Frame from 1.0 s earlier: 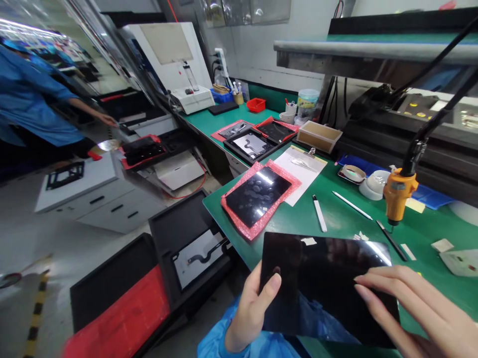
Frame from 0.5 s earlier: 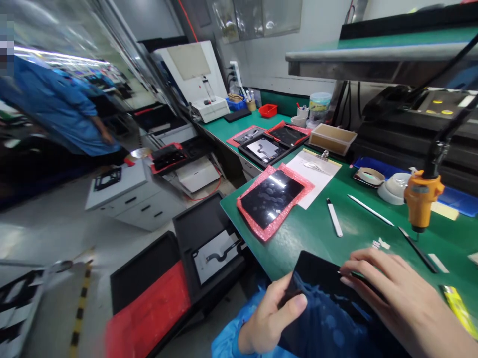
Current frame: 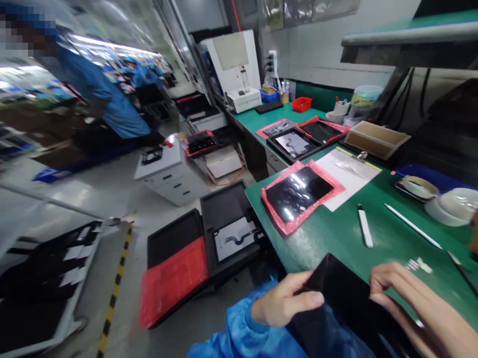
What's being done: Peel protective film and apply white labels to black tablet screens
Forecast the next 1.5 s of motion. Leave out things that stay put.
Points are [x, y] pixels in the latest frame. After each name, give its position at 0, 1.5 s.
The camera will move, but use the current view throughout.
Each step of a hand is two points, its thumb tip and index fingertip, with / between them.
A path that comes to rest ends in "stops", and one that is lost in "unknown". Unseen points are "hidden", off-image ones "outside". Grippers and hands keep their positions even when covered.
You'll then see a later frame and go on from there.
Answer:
black tablet screen: [347, 318] [334, 256]
left hand: [330, 294]/[339, 289] [295, 244]/[299, 238]
right hand: [377, 292]/[376, 298] [418, 263]/[431, 272]

